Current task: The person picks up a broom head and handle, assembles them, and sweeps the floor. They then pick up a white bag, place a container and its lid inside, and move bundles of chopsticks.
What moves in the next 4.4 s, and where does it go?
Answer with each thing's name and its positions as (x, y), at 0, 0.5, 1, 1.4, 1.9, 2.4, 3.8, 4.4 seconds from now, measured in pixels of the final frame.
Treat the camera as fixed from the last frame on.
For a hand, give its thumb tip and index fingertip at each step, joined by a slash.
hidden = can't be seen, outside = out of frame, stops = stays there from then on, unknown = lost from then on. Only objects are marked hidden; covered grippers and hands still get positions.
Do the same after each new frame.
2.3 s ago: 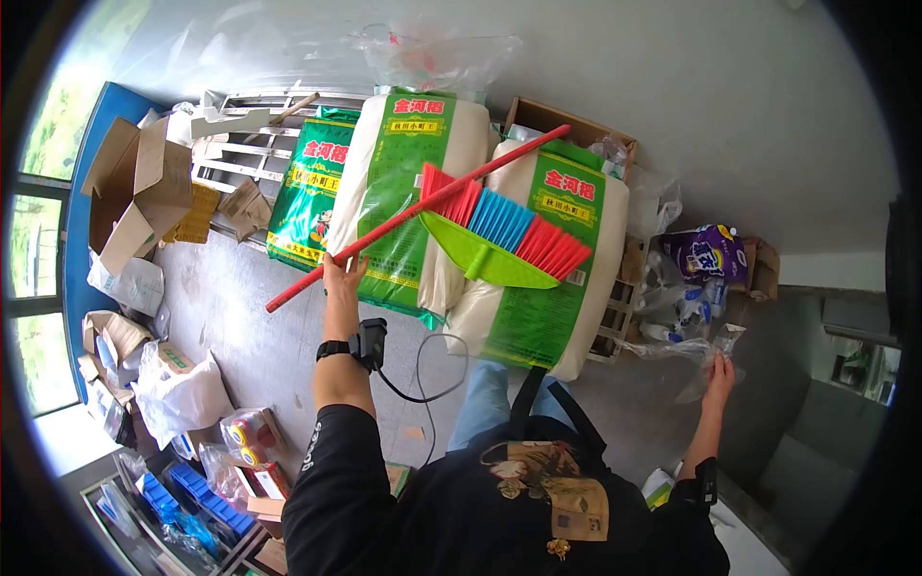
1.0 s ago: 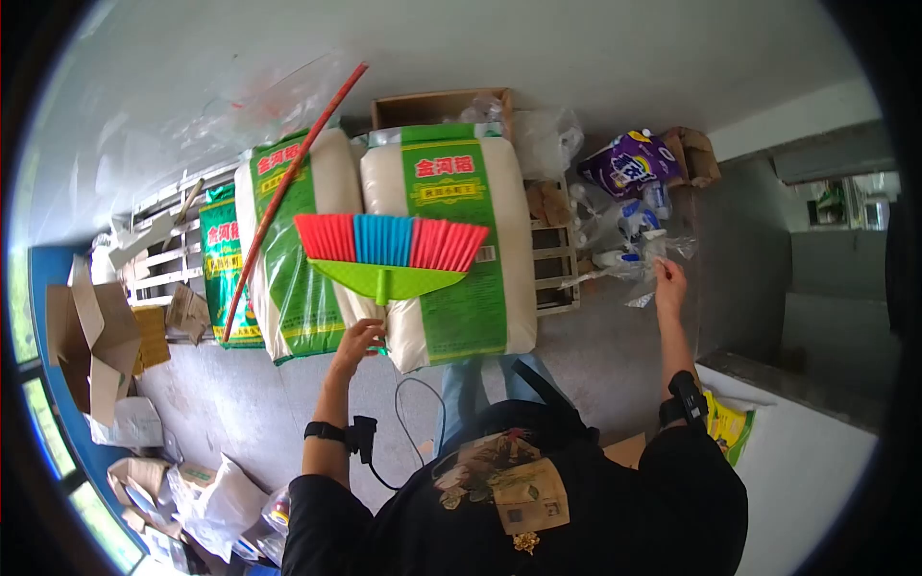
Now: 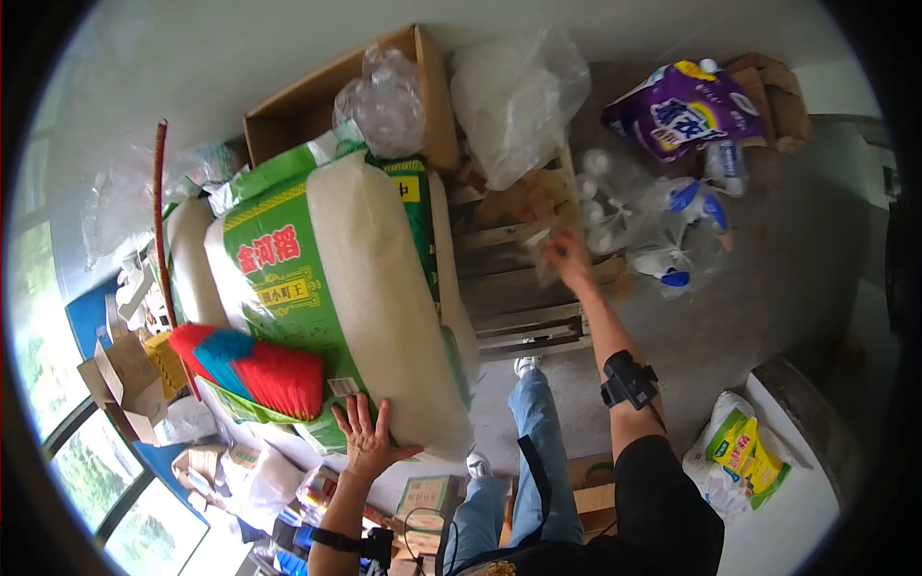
red broom handle: (163, 266) (163, 266) (163, 266) (163, 266) (163, 266) (163, 266) (193, 299) (230, 450)
clear plastic wrapper: (540, 253) (539, 248) (536, 323) (658, 395) (626, 360) stops
torn brown cardboard scrap: (524, 199) (498, 204) (514, 279) (670, 372) (640, 340) stops
left hand: (419, 450)/(385, 402) (420, 448)/(385, 404) (417, 450)/(382, 403) (416, 450)/(384, 401) (358, 511)/(360, 501) outside (261, 550)/(264, 547) (232, 519)/(216, 510)
right hand: (545, 251)/(551, 247) (525, 205)/(525, 199) (539, 306)/(543, 292) (677, 410)/(688, 399) (683, 432)/(681, 433) outside (169, 347)/(160, 345) (217, 494)/(215, 493)

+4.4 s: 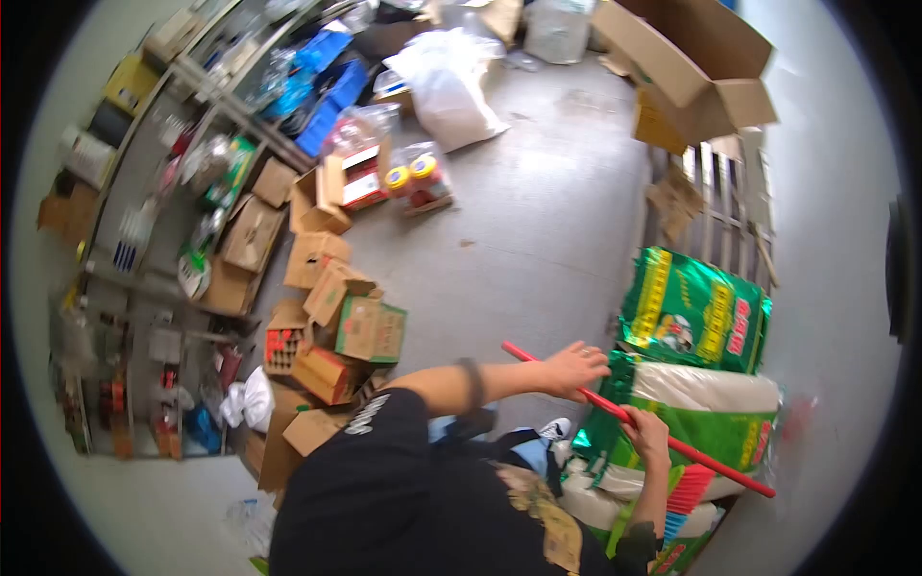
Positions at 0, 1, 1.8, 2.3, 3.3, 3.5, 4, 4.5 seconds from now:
red broom handle: (634, 420) (569, 404) (615, 433) (732, 444) outside outside outside outside
green broom head with red and blue bristles: (677, 511) (677, 511) (653, 526) (654, 527) (653, 528) (653, 530) (692, 544) outside
left hand: (583, 398)/(607, 372) (485, 359)/(480, 344) (454, 376)/(438, 367) (558, 447)/(545, 444) (625, 524)/(623, 514) (629, 527)/(628, 518) (681, 541)/(682, 541) outside
right hand: (626, 427)/(627, 412) (635, 483)/(635, 458) (626, 528)/(625, 518) (633, 543)/(632, 539) outside outside outside outside

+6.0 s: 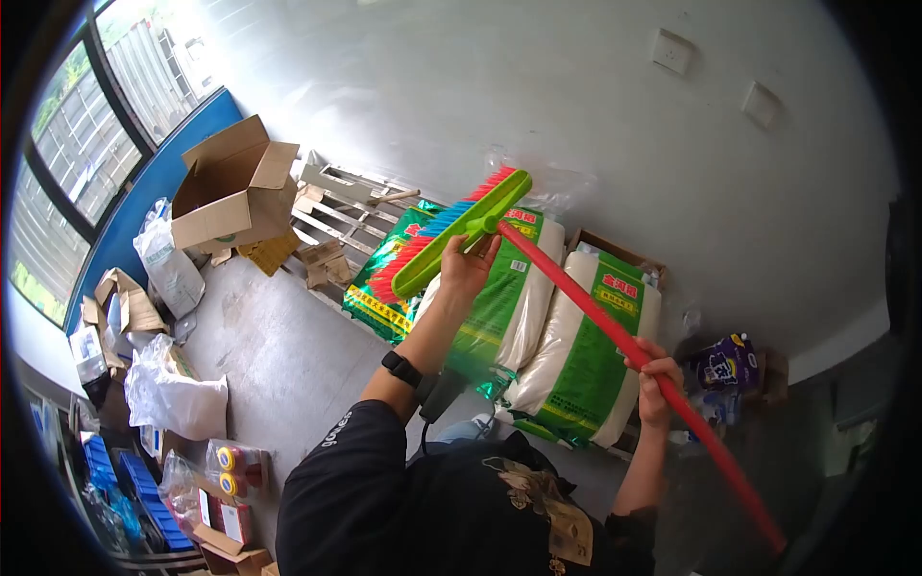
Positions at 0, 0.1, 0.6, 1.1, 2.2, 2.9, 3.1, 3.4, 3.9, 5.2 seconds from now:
red broom handle: (647, 366) (646, 367) (658, 382) (626, 358) (579, 351) (577, 372) (551, 363) (575, 369) (538, 353) (572, 372)
green broom head with red and blue bristles: (452, 233) (457, 233) (479, 193) (510, 160) (431, 174) (451, 172) (466, 158) (431, 179) (453, 165) (417, 186)
left hand: (464, 233)/(479, 224) (470, 233)/(483, 224) (495, 234)/(508, 222) (534, 221)/(562, 215) (465, 202)/(486, 203) (466, 209)/(492, 210) (467, 200)/(494, 205) (451, 207)/(474, 211) (456, 201)/(480, 208) (421, 207)/(444, 207)
right hand: (646, 374)/(646, 368) (647, 378)/(647, 370) (648, 382)/(648, 377) (648, 372)/(628, 365) (602, 402)/(618, 394) (594, 421)/(598, 413) (584, 432)/(569, 439) (595, 418)/(612, 406) (570, 434)/(565, 440) (608, 432)/(621, 430)

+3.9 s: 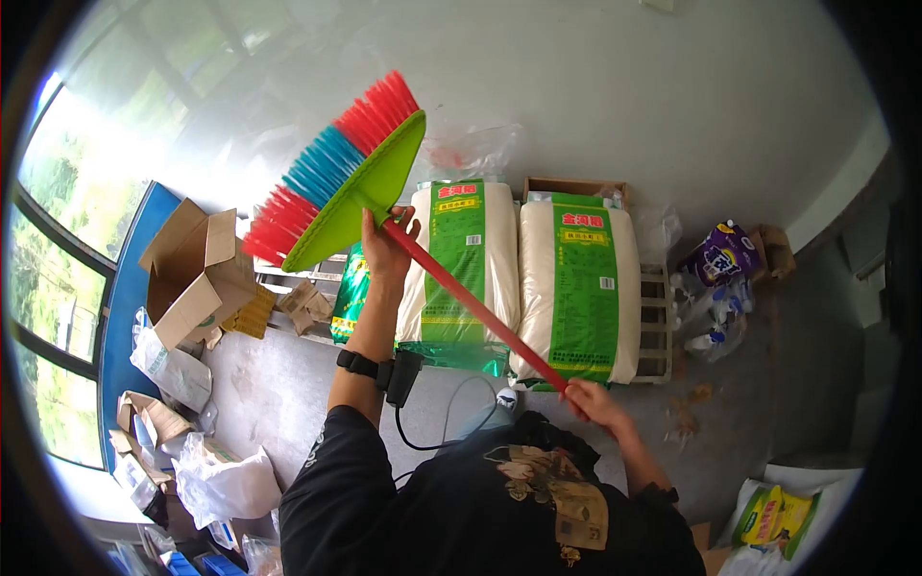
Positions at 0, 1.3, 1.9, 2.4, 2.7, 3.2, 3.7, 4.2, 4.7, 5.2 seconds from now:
red broom handle: (497, 327) (541, 332) (529, 332) (530, 341) (525, 338) (527, 329) (537, 334) (521, 342) (566, 327) (541, 330)
green broom head with red and blue bristles: (341, 180) (317, 214) (312, 213) (307, 234) (304, 233) (309, 220) (314, 228) (315, 217) (326, 254) (328, 233)
left hand: (362, 211)/(387, 208) (337, 229)/(359, 220) (332, 233)/(355, 222) (331, 245)/(355, 241) (326, 247)/(353, 241) (327, 235)/(358, 224) (339, 241)/(367, 230) (338, 234)/(367, 225) (312, 254)/(342, 242) (350, 243)/(379, 239)
right hand: (565, 393)/(565, 399) (606, 378)/(620, 371) (600, 379)/(612, 369) (601, 388)/(621, 381) (600, 387)/(618, 383) (614, 381)/(628, 373) (623, 388)/(646, 385) (604, 403)/(620, 404) (667, 367)/(684, 348) (602, 368)/(622, 363)

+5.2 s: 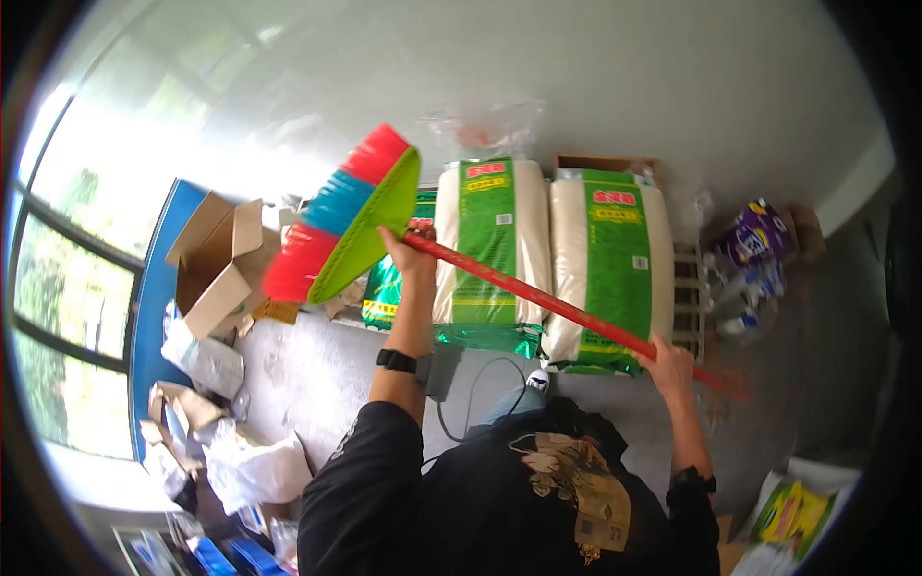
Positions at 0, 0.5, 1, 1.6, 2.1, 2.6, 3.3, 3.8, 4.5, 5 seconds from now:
red broom handle: (573, 314) (558, 318) (538, 327) (581, 340) (564, 332) (575, 316) (557, 318) (564, 312) (602, 334) (583, 319)
green broom head with red and blue bristles: (351, 219) (350, 212) (321, 225) (341, 221) (328, 224) (316, 235) (317, 244) (314, 236) (397, 203) (391, 190)
left hand: (376, 227)/(405, 222) (375, 228)/(404, 221) (341, 235)/(364, 231) (340, 219)/(362, 218) (342, 228)/(369, 226) (309, 231)/(337, 223) (329, 246)/(355, 231) (327, 238)/(354, 230) (439, 211)/(464, 213) (422, 199)/(451, 204)
right hand: (635, 354)/(656, 349) (620, 363)/(638, 361) (639, 385)/(651, 368) (652, 385)/(673, 377) (648, 386)/(666, 380) (694, 363)/(709, 351) (685, 361)/(701, 362) (708, 358)/(722, 359) (595, 338)/(614, 337) (591, 340)/(605, 332)

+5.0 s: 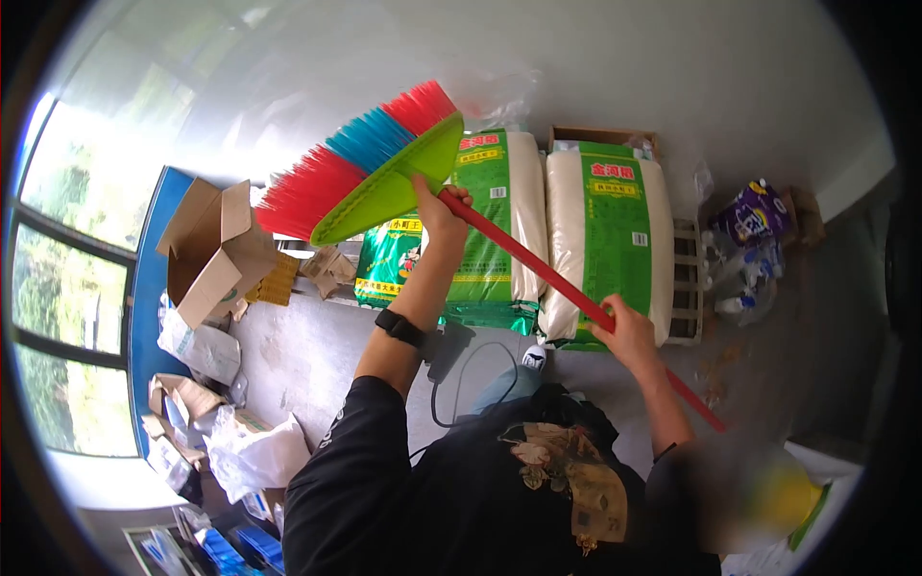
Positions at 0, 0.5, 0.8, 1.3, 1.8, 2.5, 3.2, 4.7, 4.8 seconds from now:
red broom handle: (583, 302) (446, 347) (491, 416) (340, 424) (284, 471) (215, 399) (203, 346) (205, 352) (207, 357)
green broom head with red and blue bristles: (375, 166) (234, 305) (357, 407) (282, 437) (259, 452) (191, 361) (185, 337) (189, 340) (190, 342)
left hand: (409, 175)/(440, 179) (322, 364)/(321, 356) (434, 535)/(428, 526) (371, 534)/(369, 529) (291, 482)/(292, 483) (208, 423)/(209, 422) (207, 435)/(212, 437) (202, 442)/(206, 443) (202, 444)/(206, 445)
right hand: (592, 324)/(607, 315) (581, 401)/(582, 395) (542, 430)/(544, 425) (360, 427)/(361, 424) (295, 472)/(297, 473) (229, 405)/(232, 407) (202, 348)/(204, 344) (204, 354)/(205, 349) (206, 360)/(206, 354)

